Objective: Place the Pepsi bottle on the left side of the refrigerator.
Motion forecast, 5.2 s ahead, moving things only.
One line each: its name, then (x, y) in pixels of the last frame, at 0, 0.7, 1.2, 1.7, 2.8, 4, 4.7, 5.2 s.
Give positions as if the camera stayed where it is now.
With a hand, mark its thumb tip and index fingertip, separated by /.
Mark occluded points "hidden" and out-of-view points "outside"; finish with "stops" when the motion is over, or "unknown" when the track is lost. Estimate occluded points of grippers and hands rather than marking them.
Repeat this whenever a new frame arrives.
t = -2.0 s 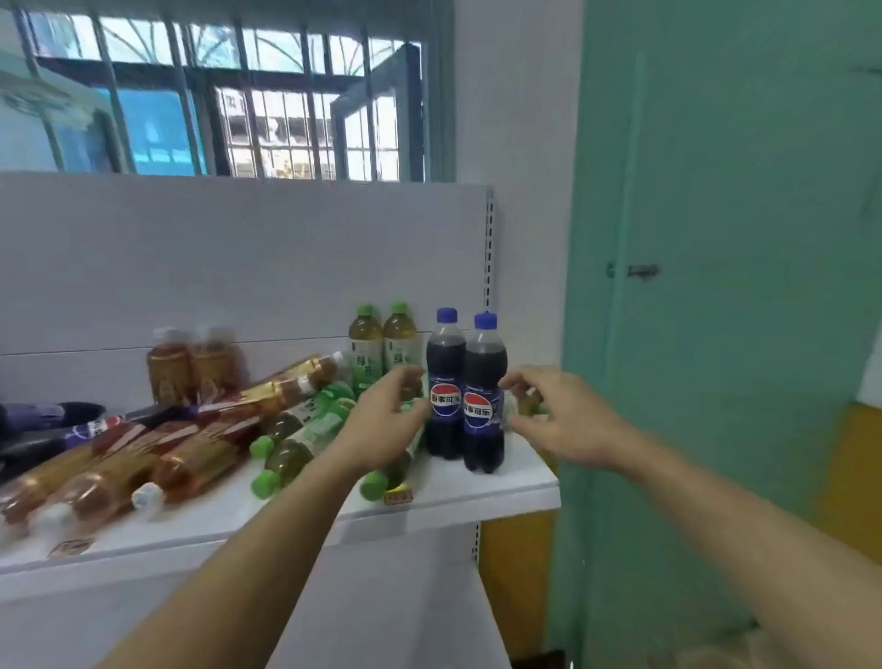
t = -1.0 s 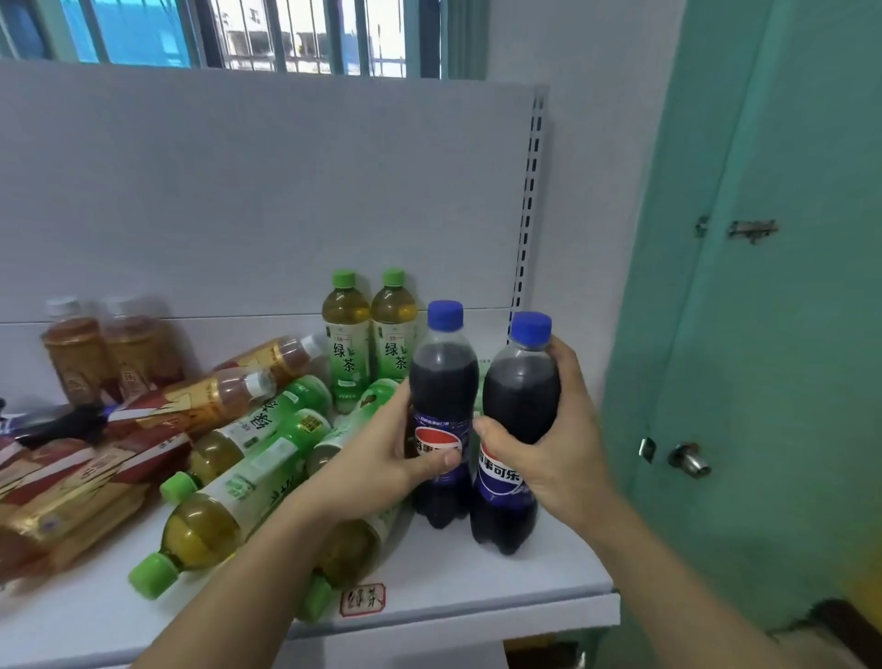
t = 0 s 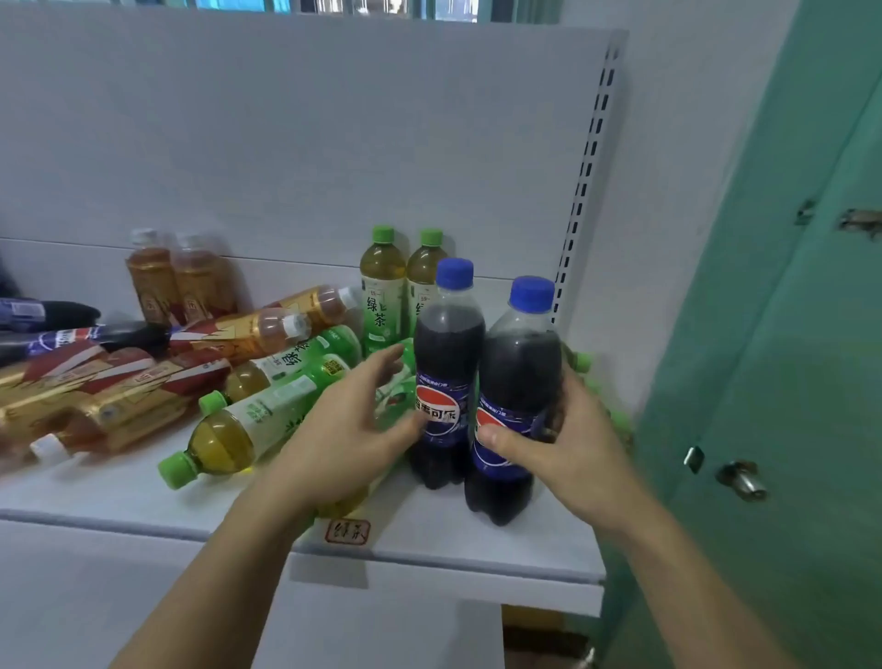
Pepsi bottle with blue cap: (513, 403) (429, 241) (7, 210) outside outside hidden hidden outside
Pepsi bottle with blue cap: (445, 375) (445, 375) (445, 375) (445, 375) (445, 375) (445, 375) (410, 309) (70, 186)
left hand: (426, 410)/(406, 336) (330, 390)/(338, 342) outside/(2, 246) outside outside/(1, 274) (369, 420)/(408, 348) (431, 394)/(429, 335) (100, 264)/(101, 212)
right hand: (479, 439)/(506, 357) (374, 267)/(402, 203) outside/(5, 78) outside outside (334, 250)/(366, 234) (353, 214)/(374, 207) outside/(22, 71)

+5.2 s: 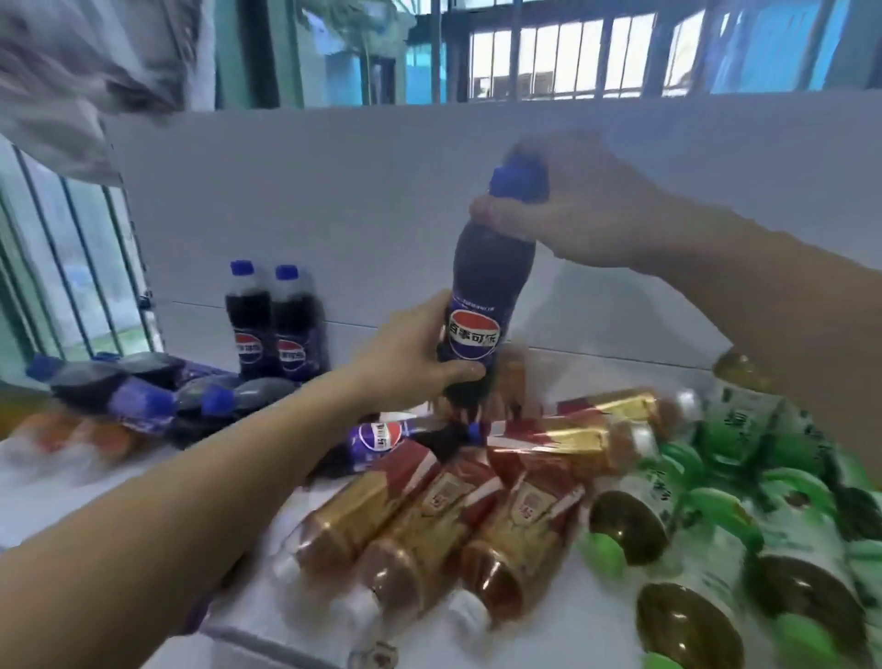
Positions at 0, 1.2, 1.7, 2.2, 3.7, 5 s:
Pepsi bottle with blue cap: (485, 287) (348, 325) stops
left hand: (482, 370)/(475, 309) (350, 370)/(346, 361) (411, 364)/(397, 369) (862, 500)/(822, 478) outside outside
right hand: (469, 196)/(492, 173) (326, 279)/(348, 270) (409, 274)/(421, 260) outside/(875, 385) outside outside

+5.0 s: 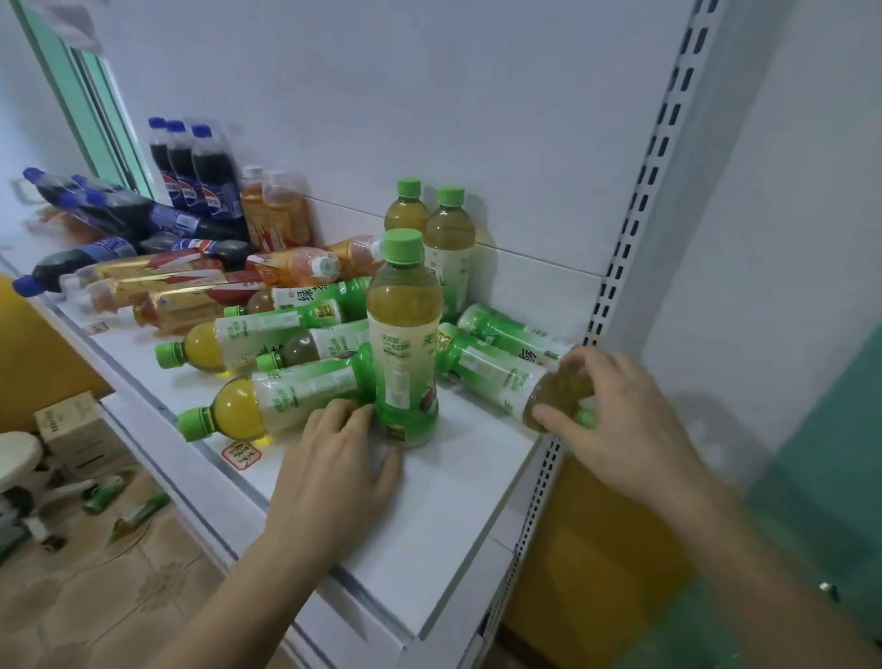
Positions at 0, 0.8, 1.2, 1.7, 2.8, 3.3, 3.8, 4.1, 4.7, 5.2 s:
green tea bottle: (507, 379) (454, 317) (461, 317) (448, 250) stops
green tea bottle: (517, 338) (517, 338) (517, 338) (540, 354) (490, 288) (485, 230) stops
green tea bottle: (283, 400) (283, 400) (283, 400) (283, 400) (283, 400) (283, 400) (266, 394) (272, 390) (320, 306) (285, 311)
left hand: (397, 441)/(374, 405) (409, 442)/(386, 414) (409, 444)/(382, 423) (413, 444)/(382, 421) (412, 443)/(381, 416) (220, 444)/(235, 452) (199, 403)/(244, 400) (210, 408)/(260, 389) (186, 443)/(248, 392) (129, 352)/(142, 372)
right hand: (531, 408)/(553, 360) (417, 243)/(447, 245) (480, 234)/(484, 226) (585, 368)/(597, 365) (483, 228)/(499, 226) (366, 371)/(370, 356) (182, 454)/(194, 386) (211, 432)/(215, 390) (335, 225)/(344, 216) (324, 218)/(344, 213)

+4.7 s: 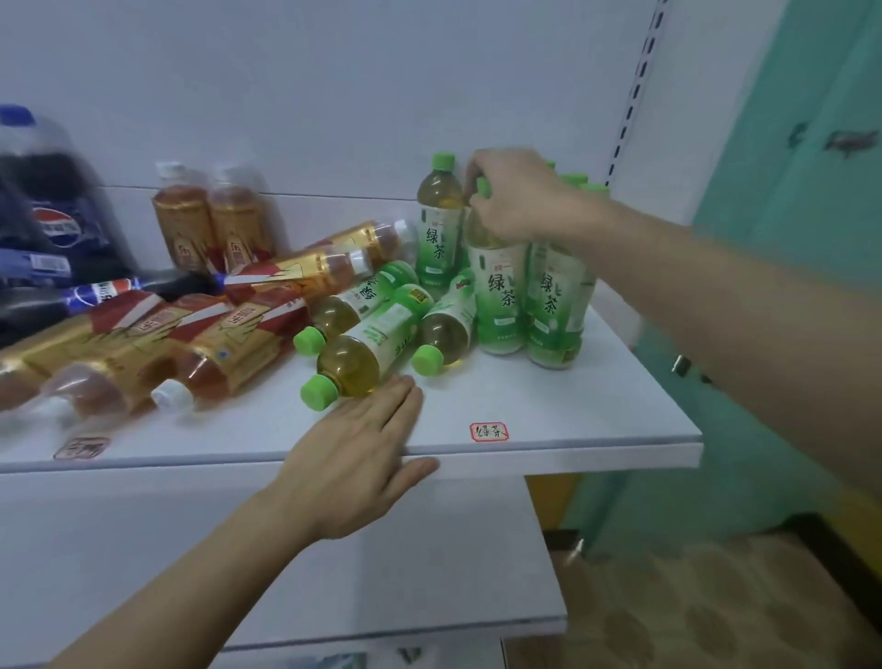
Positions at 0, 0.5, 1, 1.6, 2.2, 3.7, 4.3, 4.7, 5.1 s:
green tea bottle: (449, 321) (449, 321) (448, 313) (457, 255) (484, 190) stops
green tea bottle: (356, 305) (356, 305) (356, 305) (356, 305) (356, 305) (349, 317) (383, 254) (389, 260) (393, 252)
left hand: (435, 455)/(415, 395) (351, 391)/(359, 411) (320, 392)/(331, 359) (326, 373)/(332, 372) (328, 375)/(335, 368) (321, 375)/(326, 384) (326, 373)/(328, 353) (326, 374)/(326, 358) (306, 412)/(319, 400)
right hand: (483, 196)/(469, 189) (497, 188)/(489, 184) (441, 366)/(420, 347) (442, 192)/(444, 190) (439, 288)/(376, 270) (355, 304)/(307, 278) (358, 214)/(357, 167) (368, 209)/(360, 200) (329, 365)/(322, 340)

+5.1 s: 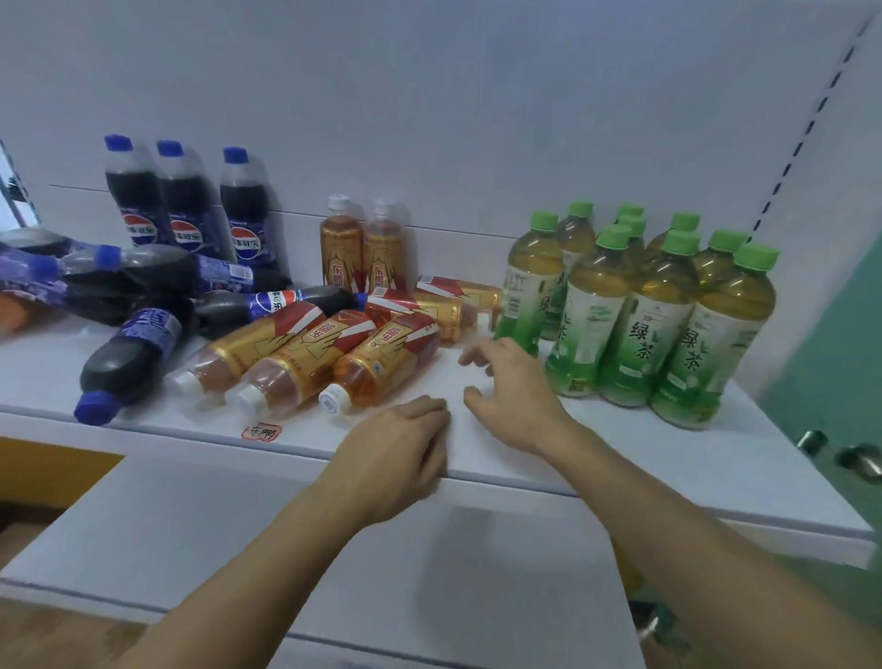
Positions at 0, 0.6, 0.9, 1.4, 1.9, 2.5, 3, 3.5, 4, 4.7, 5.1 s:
amber drink bottle with white cap: (383, 361) (383, 361) (372, 358) (379, 367) (389, 347) (406, 306) (400, 317) stops
amber drink bottle with white cap: (248, 349) (248, 349) (251, 331) (241, 345) (290, 355) stops
amber drink bottle with white cap: (425, 313) (425, 313) (425, 313) (425, 313) (425, 313) (425, 313) (425, 313) (394, 300) (385, 267) (376, 266) (376, 266)
left hand: (445, 432)/(451, 423) (231, 412)/(240, 413) (244, 348)/(263, 341) (225, 350)/(257, 335) (264, 379)/(286, 354) (268, 378)/(292, 340) (266, 371)/(284, 342) (275, 368)/(288, 340) stops
right hand: (465, 391)/(460, 367) (358, 433)/(357, 394) (349, 425)/(340, 352) (354, 409)/(348, 347) (371, 374)/(372, 319) (396, 249)/(405, 258) (478, 248)/(465, 246) (448, 339)/(448, 312) (397, 255)/(380, 224) (453, 299)/(460, 293) (467, 287)/(469, 269)

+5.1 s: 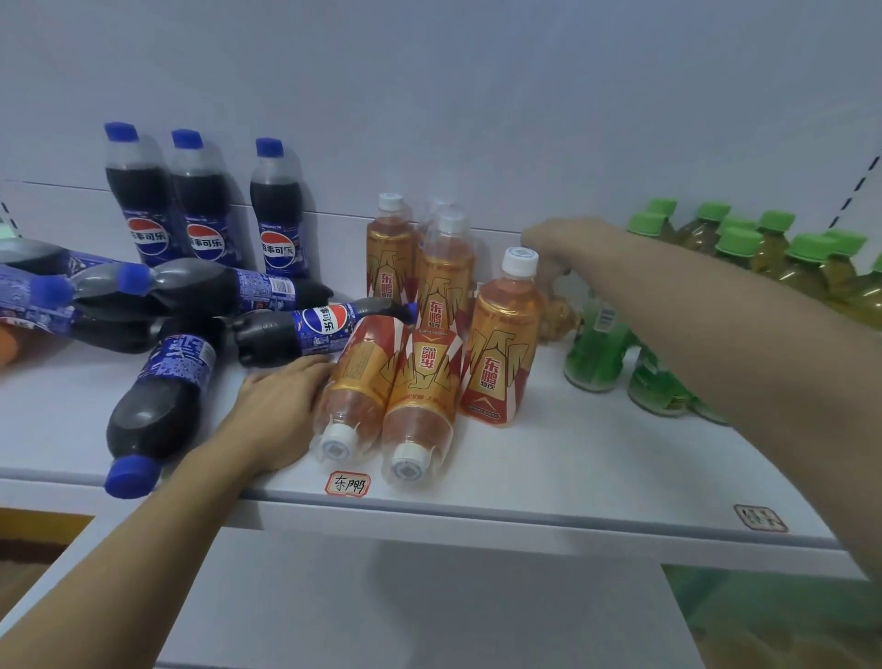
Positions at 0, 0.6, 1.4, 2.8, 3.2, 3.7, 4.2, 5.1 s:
amber drink bottle with white cap: (423, 401) (423, 401) (423, 401) (410, 349) (410, 304) (445, 302) (458, 310) (433, 291)
amber drink bottle with white cap: (549, 303) (504, 268) (485, 237) stops
left hand: (334, 394)/(342, 359) (338, 395)/(344, 359) (336, 393)/(344, 361) (324, 401)/(330, 396) (325, 399)/(329, 400) (329, 392)/(335, 391) (328, 395)/(334, 393) (314, 395)/(328, 397)
right hand: (541, 295)/(544, 275) (525, 292)/(517, 252) (510, 241)/(508, 211) (380, 389)/(370, 320) (356, 294)/(385, 248) (411, 251)/(440, 215) (459, 276)/(448, 249) (360, 409)/(325, 343)

